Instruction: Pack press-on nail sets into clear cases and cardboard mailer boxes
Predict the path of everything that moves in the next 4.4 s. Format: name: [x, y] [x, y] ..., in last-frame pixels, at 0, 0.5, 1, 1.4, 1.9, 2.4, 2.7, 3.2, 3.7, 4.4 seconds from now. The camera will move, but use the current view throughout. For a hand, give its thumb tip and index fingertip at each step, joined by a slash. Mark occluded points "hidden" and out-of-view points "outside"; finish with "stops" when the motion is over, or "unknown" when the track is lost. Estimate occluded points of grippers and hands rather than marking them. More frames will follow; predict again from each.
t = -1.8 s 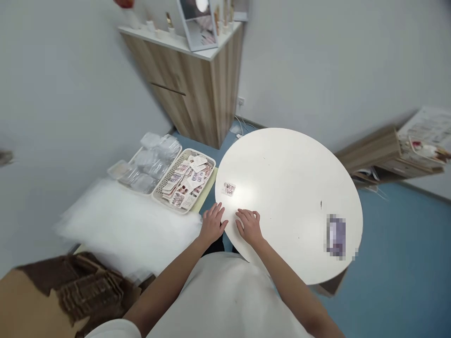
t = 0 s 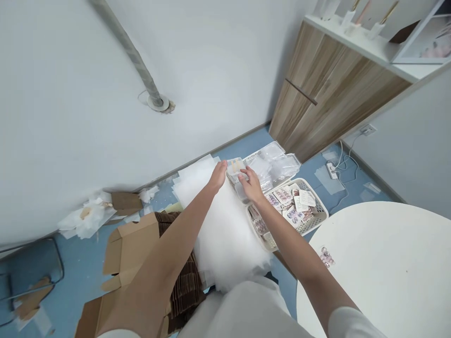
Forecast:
clear plastic hinged case: [236, 169] [236, 172] [263, 239] [308, 329] outside outside outside outside outside outside
left hand: [224, 161]/[224, 161] [221, 162]/[227, 163] [249, 228]/[253, 218] [302, 313]/[300, 288] outside outside outside outside outside outside
right hand: [239, 176]/[240, 171] [245, 174]/[242, 170] [283, 261]/[277, 242] outside outside outside outside outside outside outside

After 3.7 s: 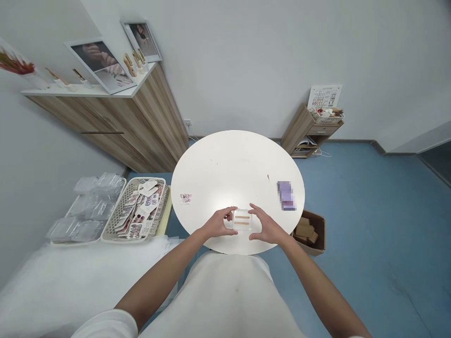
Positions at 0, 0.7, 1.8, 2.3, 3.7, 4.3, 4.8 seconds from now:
clear plastic hinged case: [242, 220] [244, 219] [243, 214] [244, 216] [243, 208] stops
left hand: [237, 234]/[240, 210] [241, 235]/[241, 212] [241, 226]/[238, 218] [239, 226]/[236, 212] [240, 220]/[237, 213] [220, 229]/[219, 221] [179, 209]/[179, 196]
right hand: [251, 241]/[249, 215] [252, 230]/[249, 216] [257, 206]/[251, 206] [252, 229]/[250, 214] [250, 223]/[248, 213] [248, 228]/[245, 221] [199, 214]/[197, 204]

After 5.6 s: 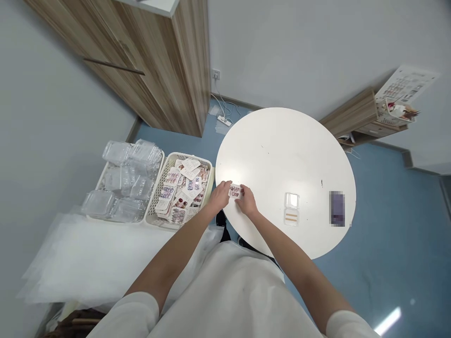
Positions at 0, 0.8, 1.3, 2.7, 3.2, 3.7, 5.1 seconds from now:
press-on nail card: [235, 192] [284, 224] [297, 222] [293, 220] [298, 235] [305, 250] [324, 246]
clear plastic hinged case: [291, 211] [291, 211] [291, 211] [292, 216] [298, 229] [304, 243] [322, 245]
left hand: [227, 197]/[233, 183] [275, 229]/[280, 212] [288, 230]/[290, 214] [286, 222]/[281, 213] [290, 231]/[284, 223] [298, 244]/[290, 235] [310, 238]/[308, 235]
right hand: [238, 200]/[240, 185] [287, 231]/[289, 214] [297, 230]/[298, 214] [295, 226]/[295, 213] [300, 241]/[301, 227] [314, 234]/[304, 228] [328, 246]/[320, 234]

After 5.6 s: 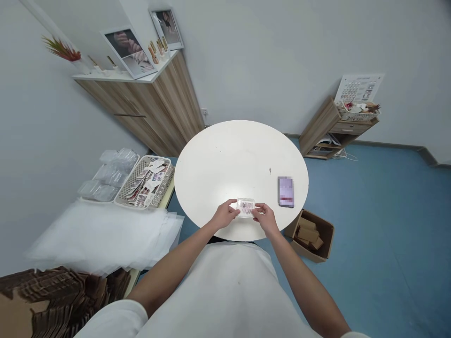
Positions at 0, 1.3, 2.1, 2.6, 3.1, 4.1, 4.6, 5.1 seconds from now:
press-on nail card: [246, 207] [190, 185] [184, 176] stops
clear plastic hinged case: [246, 207] [190, 184] [184, 176] stops
white foam wrapping sheet: hidden hidden hidden hidden hidden [169, 232] [169, 232] [157, 232]
left hand: [240, 211]/[238, 201] [188, 193]/[186, 185] [178, 182]/[179, 177] [180, 183]/[177, 178] [182, 213]/[179, 207] [121, 241]/[120, 238] [122, 227]/[128, 228] [119, 226]/[124, 224]
right hand: [253, 210]/[255, 206] [191, 190]/[197, 183] unknown

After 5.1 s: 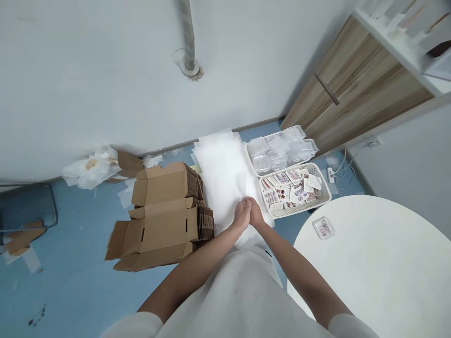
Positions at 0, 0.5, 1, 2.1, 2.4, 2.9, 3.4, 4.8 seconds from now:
press-on nail card: [323, 228] [323, 228] [323, 228] [323, 228] [323, 228] [323, 228] [323, 228] [330, 322]
clear plastic hinged case: [323, 228] [323, 228] [323, 228] [323, 228] [323, 228] [323, 228] [323, 228] [330, 322]
white foam wrapping sheet: [243, 212] [260, 218] [303, 265] [339, 309] [344, 313] stops
left hand: [249, 204]/[248, 199] [255, 231]/[243, 212] [287, 268]/[284, 240] [315, 306]/[324, 295] [322, 303]/[332, 291] [322, 296]/[333, 283] [318, 231]/[316, 215] [322, 319]/[329, 307]
right hand: [243, 209]/[239, 200] [279, 241]/[274, 231] [336, 327]/[341, 312] [326, 333]/[342, 329] [333, 330]/[350, 328] [336, 323]/[358, 324] [327, 248]/[331, 241] outside/[334, 334]

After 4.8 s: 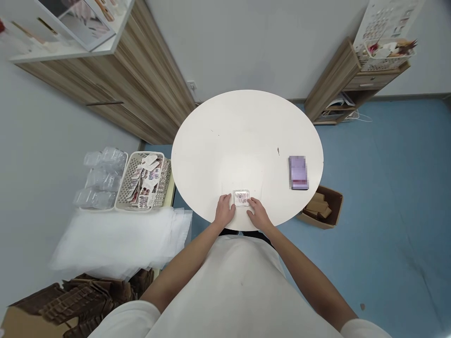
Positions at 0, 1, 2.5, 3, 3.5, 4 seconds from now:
left hand: [234, 205]/[232, 194] [237, 213]/[239, 197] [230, 201]/[234, 199] [230, 188]/[233, 190] [235, 201]/[242, 193] [236, 201]/[241, 195]
right hand: [250, 211]/[248, 199] [251, 201]/[263, 201] [245, 205]/[243, 199] [246, 191]/[244, 189] [247, 191]/[246, 187] [249, 201]/[252, 198]

